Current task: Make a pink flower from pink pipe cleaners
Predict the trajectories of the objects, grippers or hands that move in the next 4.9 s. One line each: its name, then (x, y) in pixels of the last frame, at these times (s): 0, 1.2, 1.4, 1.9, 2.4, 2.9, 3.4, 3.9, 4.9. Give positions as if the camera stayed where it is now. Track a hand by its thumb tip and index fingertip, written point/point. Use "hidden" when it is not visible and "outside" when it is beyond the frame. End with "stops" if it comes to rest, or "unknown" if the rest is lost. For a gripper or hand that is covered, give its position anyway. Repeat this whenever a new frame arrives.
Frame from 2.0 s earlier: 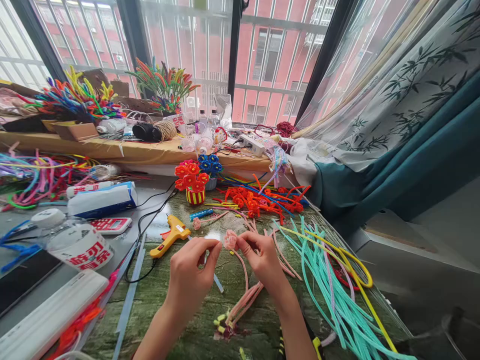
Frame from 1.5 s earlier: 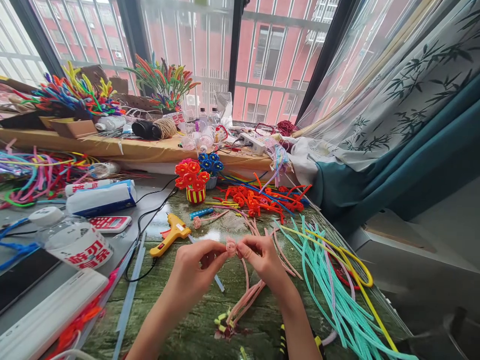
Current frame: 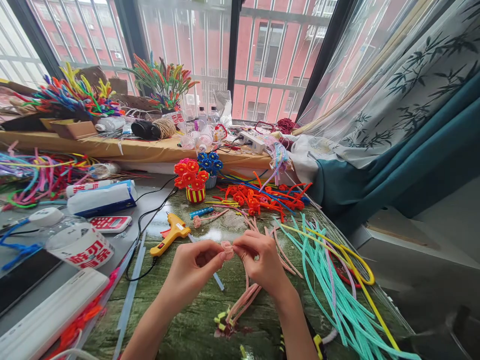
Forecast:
pink pipe cleaner flower: (227, 250) (223, 245) (223, 245) (222, 244) (232, 240) (225, 243) stops
left hand: (231, 256)/(230, 262) (219, 250)/(221, 261) (217, 250)/(221, 261) (217, 251)/(220, 264) (218, 244)/(219, 251) (228, 249)/(224, 256) (227, 250)/(228, 251) (228, 249)/(228, 254) (228, 251)/(226, 256)
right hand: (236, 248)/(232, 256) (231, 248)/(226, 256) (230, 248)/(224, 255) (229, 250)/(224, 258) (237, 240)/(234, 249) (225, 246)/(223, 252) (233, 245)/(223, 250) (233, 245)/(225, 250) (236, 243)/(228, 248)

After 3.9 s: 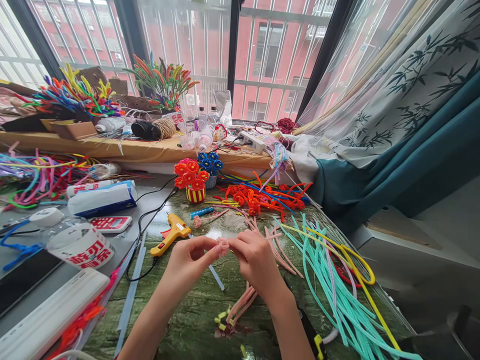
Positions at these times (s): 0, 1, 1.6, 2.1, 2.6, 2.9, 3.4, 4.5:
pink pipe cleaner flower: (223, 244) (223, 246) (222, 242) (220, 244) (219, 244) (221, 238) (237, 237) (228, 237)
left hand: (228, 249)/(228, 253) (228, 250)/(226, 256) (220, 249)/(221, 257) (215, 247)/(218, 257) (217, 250)/(217, 261) (217, 246)/(216, 252) (221, 249)/(224, 252) (219, 244)/(223, 251)
right hand: (234, 245)/(226, 250) (236, 243)/(229, 248) (236, 243)/(228, 248) (230, 247)/(227, 256) (225, 250)/(226, 263) (229, 241)/(224, 251) (236, 244)/(230, 242) (219, 240)/(221, 240)

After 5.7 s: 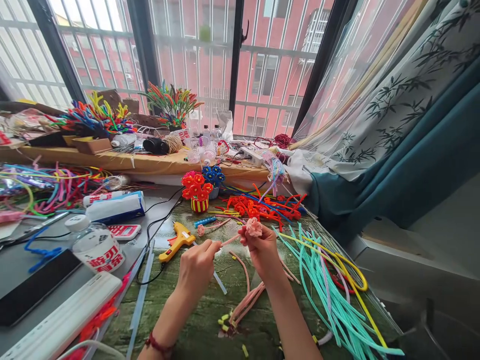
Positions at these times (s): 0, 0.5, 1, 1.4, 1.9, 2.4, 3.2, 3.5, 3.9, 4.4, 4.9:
pink pipe cleaner flower: (253, 228) (261, 225) (252, 230) (249, 232) (248, 234) (255, 230) (272, 227) (272, 226) (262, 229) (256, 231) (254, 231)
left hand: (212, 250)/(221, 251) (218, 250)/(224, 244) (225, 258)/(229, 260) (234, 247)/(238, 249) (236, 260)/(242, 260) (236, 261)/(240, 262) (230, 252)/(233, 257) (235, 255)/(234, 250) (226, 245)/(227, 241) (229, 249)/(231, 250) (220, 308)/(226, 316)
right hand: (246, 232)/(246, 231) (253, 229)/(253, 226) (246, 233)/(245, 229) (242, 237)/(241, 238) (243, 239)/(243, 234) (252, 234)/(253, 231) (265, 229)/(268, 227) (266, 228)/(268, 223) (255, 233)/(255, 229) (250, 236)/(247, 234) (248, 237)/(246, 232)

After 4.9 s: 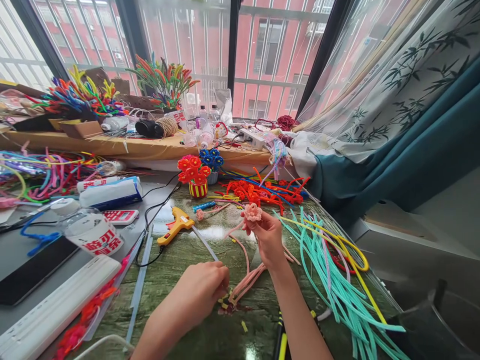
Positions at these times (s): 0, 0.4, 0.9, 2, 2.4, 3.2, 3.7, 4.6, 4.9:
pink pipe cleaner flower: (252, 213) (254, 211) (251, 214) (236, 222) (242, 222) (249, 222) (248, 222) (243, 221) (242, 217)
left hand: (217, 289)/(223, 296) (222, 274)/(224, 284) (222, 282)/(227, 292) (224, 230)/(228, 220) (226, 231)/(226, 230) (222, 226)/(222, 234) (226, 227)/(223, 241) (229, 233)/(225, 233) (220, 230)/(218, 224)
right hand: (245, 219)/(243, 214) (246, 216)/(244, 213) (242, 216)/(237, 219) (230, 225)/(235, 241) (231, 226)/(231, 241) (234, 222)/(234, 242) (230, 229)/(233, 242) (229, 228)/(230, 236) (223, 223)/(228, 233)

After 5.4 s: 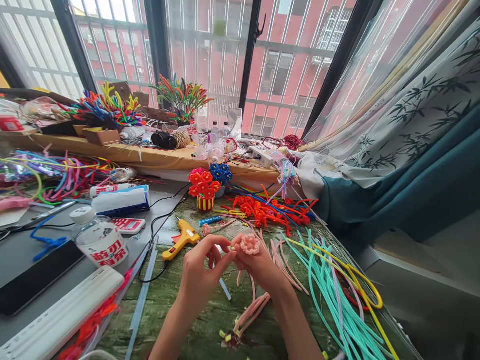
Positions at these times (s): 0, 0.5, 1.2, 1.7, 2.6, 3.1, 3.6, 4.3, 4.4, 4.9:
pink pipe cleaner flower: (250, 245) (256, 243) (251, 245) (255, 240) (255, 237) (252, 238) (250, 237) (250, 237) (250, 238) (247, 241)
right hand: (236, 246)/(235, 254) (236, 247)/(238, 258) (235, 252)/(233, 260) (236, 248)/(235, 254) (235, 245)/(237, 251) (235, 244)/(236, 250) (233, 246)/(233, 248) (235, 245)/(236, 251) (234, 245)/(236, 252) (237, 247)/(245, 253)

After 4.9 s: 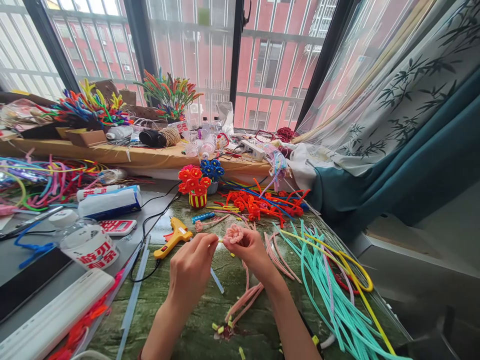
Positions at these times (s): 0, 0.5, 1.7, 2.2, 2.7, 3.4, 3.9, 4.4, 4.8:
pink pipe cleaner flower: (234, 235) (247, 240) (248, 229) (249, 232) (248, 233) (246, 237) stops
yellow hot glue gun: (176, 234) (177, 234) (178, 215) (201, 244) (205, 248) (207, 250) stops
small yellow pipe cleaner piece: (221, 240) (222, 248) (229, 229) hidden hidden hidden hidden hidden hidden
left hand: (215, 243)/(217, 244) (171, 251)/(169, 238) (182, 231)/(172, 252) (204, 261)/(208, 265) (204, 266)/(200, 282) (204, 270)/(199, 283) (204, 270)/(200, 283) (205, 270)/(200, 283) (205, 269)/(204, 279)
right hand: (224, 242)/(233, 248) (225, 247)/(229, 251) (234, 230)/(234, 235) (233, 233)/(233, 233) (232, 238)/(231, 237) (231, 233)/(230, 236) stops

